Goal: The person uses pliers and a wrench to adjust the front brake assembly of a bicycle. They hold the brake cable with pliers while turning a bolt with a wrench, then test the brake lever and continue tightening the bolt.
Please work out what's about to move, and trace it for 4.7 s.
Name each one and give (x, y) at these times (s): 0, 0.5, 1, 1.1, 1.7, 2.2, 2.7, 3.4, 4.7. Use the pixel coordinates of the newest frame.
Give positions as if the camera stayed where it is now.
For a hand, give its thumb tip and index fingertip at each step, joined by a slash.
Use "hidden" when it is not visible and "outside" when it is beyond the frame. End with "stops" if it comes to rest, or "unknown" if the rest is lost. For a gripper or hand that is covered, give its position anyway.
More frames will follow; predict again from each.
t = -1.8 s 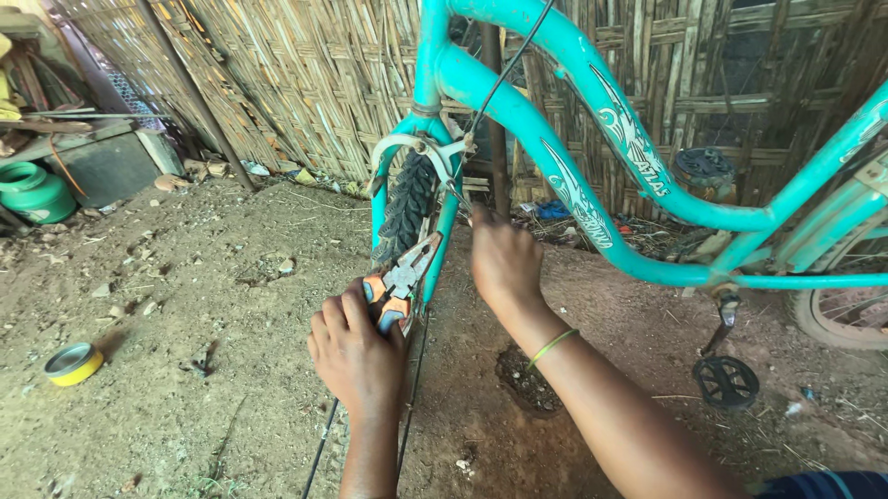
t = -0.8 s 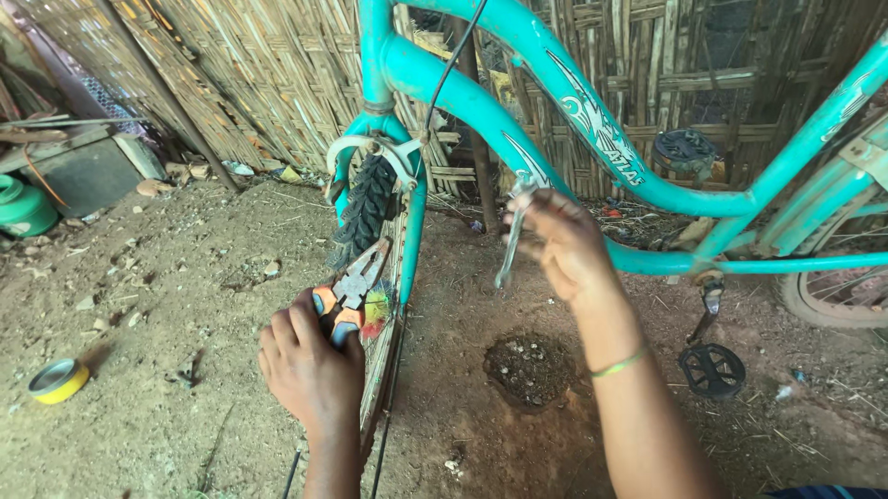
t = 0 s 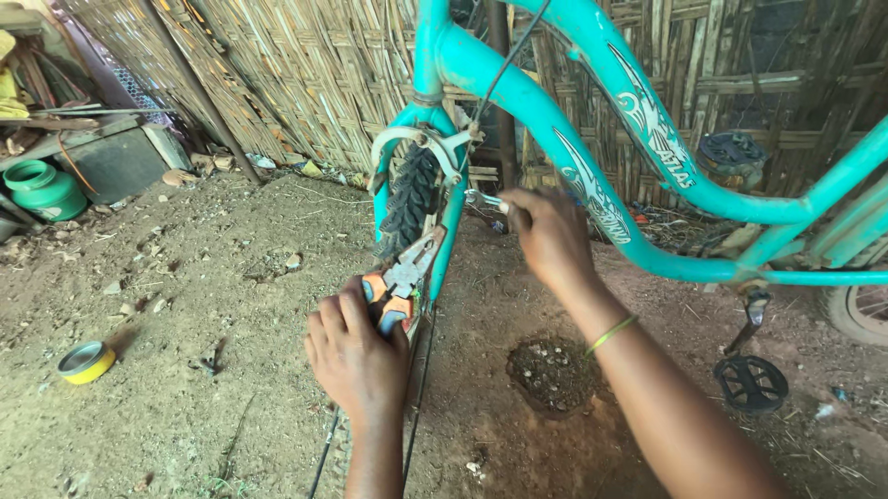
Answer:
orange and grey handled pliers: (404, 279) (408, 274) (409, 273) (409, 274) (402, 277) (405, 272) (407, 273) (406, 286) (391, 313)
small silver wrench: (508, 209) (492, 177) (488, 182) (487, 194) (477, 210) (493, 185) (488, 178) (459, 212) (473, 196)
left hand: (390, 323)/(353, 279) (393, 320)/(356, 278) (393, 316)/(356, 279) (393, 316)/(357, 278) (389, 324)/(352, 280) (389, 319)/(354, 280) (389, 317)/(356, 278) (390, 327)/(360, 287) (380, 349)/(351, 310)
right hand: (510, 208)/(503, 196) (498, 178)/(490, 172) (498, 185)/(495, 185) (484, 200)/(484, 199) (467, 209)/(463, 232) (492, 186)/(495, 188) (481, 180)/(479, 181) (454, 202)/(446, 225) (469, 198)/(463, 205)

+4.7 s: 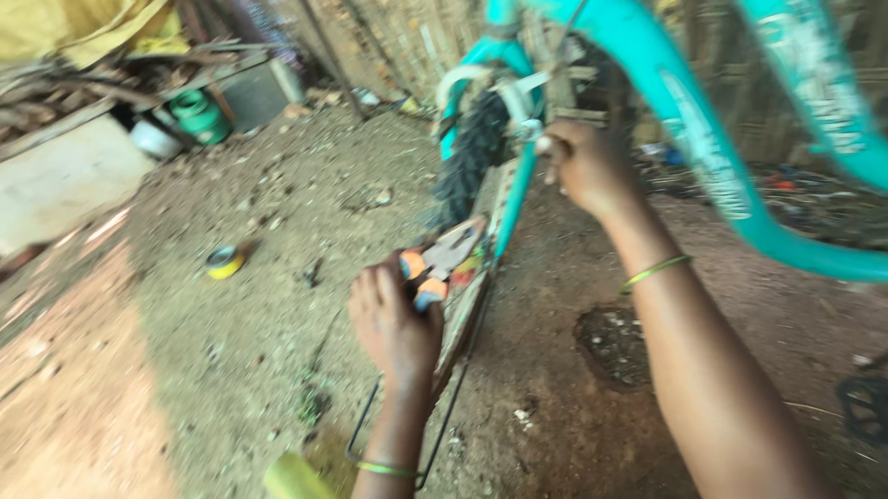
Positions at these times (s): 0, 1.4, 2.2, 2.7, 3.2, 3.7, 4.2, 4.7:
orange and grey handled pliers: (440, 261) (463, 250) (460, 258) (456, 270) stops
small silver wrench: (552, 140) (662, 96) (621, 119) (617, 110) (618, 118) (588, 119) (596, 110) (583, 108)
left hand: (426, 294)/(399, 252) (443, 288)/(412, 249) (440, 296)/(410, 253) (437, 302)/(410, 261) stops
right hand: (548, 143)/(540, 150) (655, 94)/(642, 86) (623, 121)/(624, 117) (623, 112)/(623, 107) (620, 116)/(627, 117) (601, 108)/(598, 112) (593, 101)/(596, 100) (601, 100)/(601, 101)

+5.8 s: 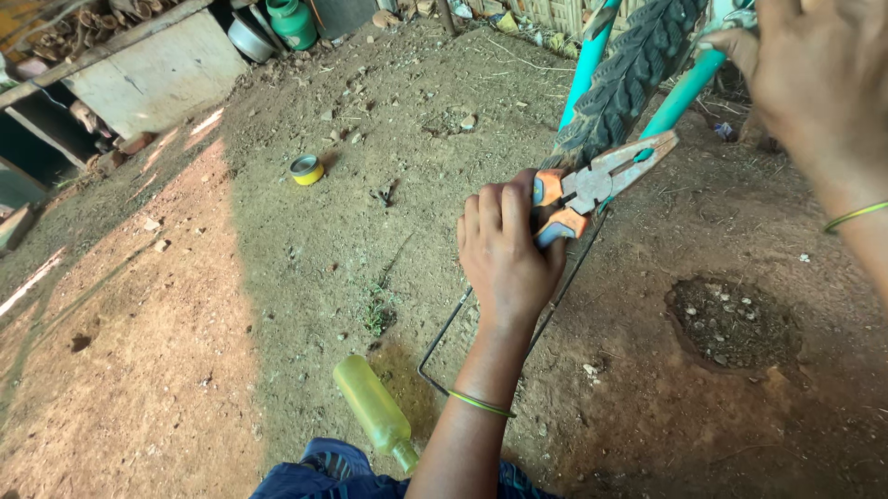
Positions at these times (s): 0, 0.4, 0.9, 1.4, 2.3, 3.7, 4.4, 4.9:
orange and grey handled pliers: (587, 187) (581, 190) (580, 192) (570, 208) (579, 195) (564, 207) (560, 207) (565, 198)
small silver wrench: (753, 17) (741, 19) (743, 24) (793, 17) (800, 10) (804, 13) (750, 26) (750, 29)
left hand: (551, 229)/(528, 174) (552, 223)/(521, 174) (544, 238)/(526, 177) (542, 243)/(517, 192) (547, 233)/(519, 178) (539, 246)/(508, 190) (536, 242)/(502, 191) (538, 235)/(504, 184)
right hand: (734, 71)/(780, 28) (738, 71)/(785, 21) (733, 60)/(785, 24) (727, 67)/(789, 32) (787, 49)/(836, 25) (723, 56)/(802, 28) (750, 38)/(755, 52) (765, 44)/(753, 58)

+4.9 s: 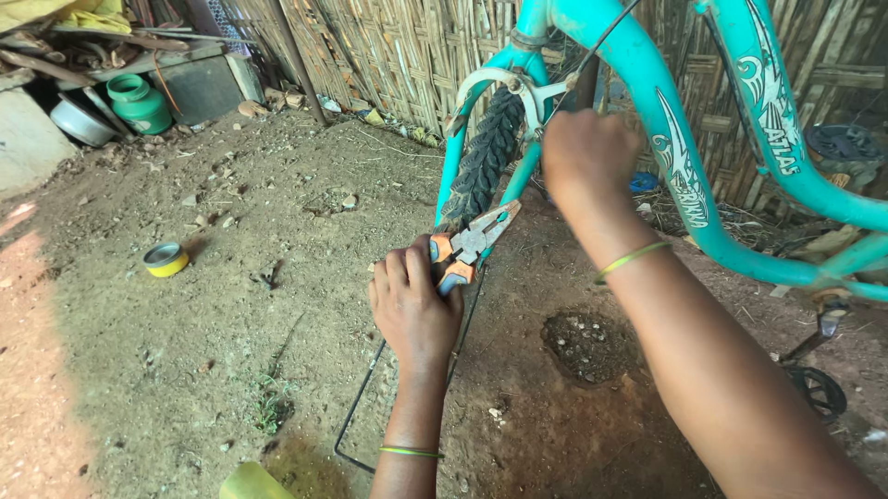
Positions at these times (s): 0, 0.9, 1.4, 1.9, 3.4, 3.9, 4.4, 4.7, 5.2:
small silver wrench: (562, 130) (587, 128) (575, 135) (553, 243) (513, 213) (521, 198) (520, 191) (516, 187) (525, 174)
left hand: (452, 276)/(423, 238) (444, 285)/(423, 238) (450, 278)/(420, 239) (452, 274)/(419, 236) (450, 287)/(434, 239) (449, 289)/(432, 240) (446, 286)/(442, 241) stops
right hand: (571, 139)/(567, 147) (555, 144)/(592, 136) (569, 142)/(586, 135) (563, 240)/(564, 244) (512, 217)/(521, 186) (519, 205)/(526, 179) (518, 197)/(523, 172) (514, 193)/(518, 171) (530, 180)/(515, 178)

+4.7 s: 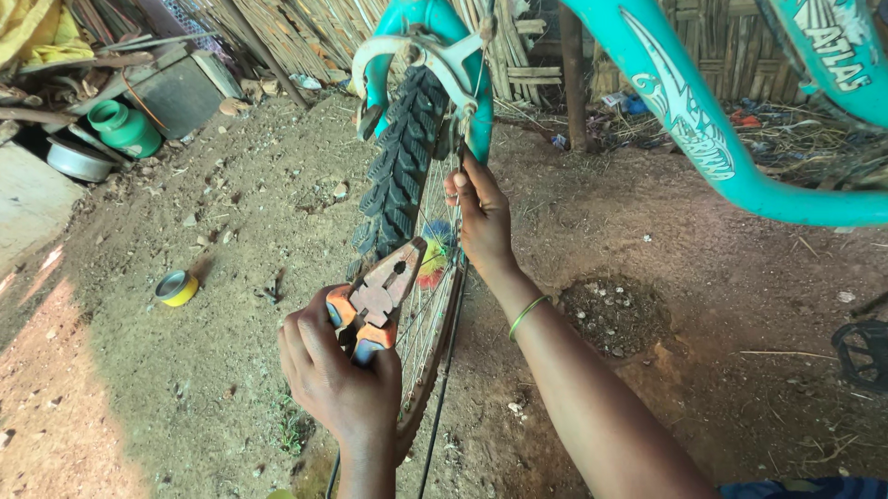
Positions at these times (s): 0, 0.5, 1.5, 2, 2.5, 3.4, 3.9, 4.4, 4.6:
small silver wrench: (461, 172) (460, 158) (473, 164) (500, 155) (468, 196) (509, 155) (505, 147) (500, 151) (497, 153)
right hand: (459, 179)/(459, 150) (463, 168)/(452, 164) (472, 161)/(478, 183) (492, 164)/(501, 175) (472, 210)/(469, 196) (516, 155)/(496, 138) (511, 150)/(492, 135) (503, 158)/(481, 133) (502, 161)/(486, 152)

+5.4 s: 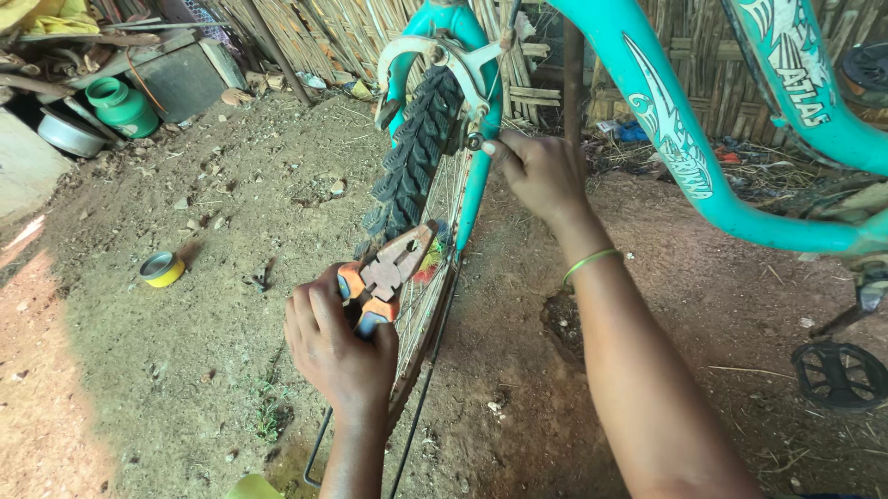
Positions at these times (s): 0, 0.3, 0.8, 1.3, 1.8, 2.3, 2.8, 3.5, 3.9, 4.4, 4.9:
orange and grey handled pliers: (382, 277) (380, 274) (378, 284) (381, 275) (380, 279) (380, 287) (383, 282) (383, 280) (393, 278) stops
small silver wrench: (499, 152) (487, 154) (488, 158) (469, 170) (460, 182) (501, 183) (511, 149) (507, 163) (485, 178) (499, 174) (549, 166)
left hand: (366, 316)/(340, 266) (365, 311)/(336, 265) (361, 323)/(330, 275) (361, 314)/(331, 266) (362, 319)/(332, 272) (364, 327)/(332, 278) (362, 318)/(337, 270) (367, 319)/(329, 272) (377, 316)/(337, 274) (378, 313)/(343, 274) (386, 302)/(342, 271)
right hand: (490, 144)/(501, 154) (481, 148)/(486, 153) (501, 168)/(501, 159) (468, 169)/(456, 191) (455, 180)/(443, 200) (511, 170)/(496, 191) (515, 162)/(516, 155) (500, 183)/(503, 164) (477, 188)/(478, 197) (508, 188)/(491, 181) (549, 173)/(540, 181)

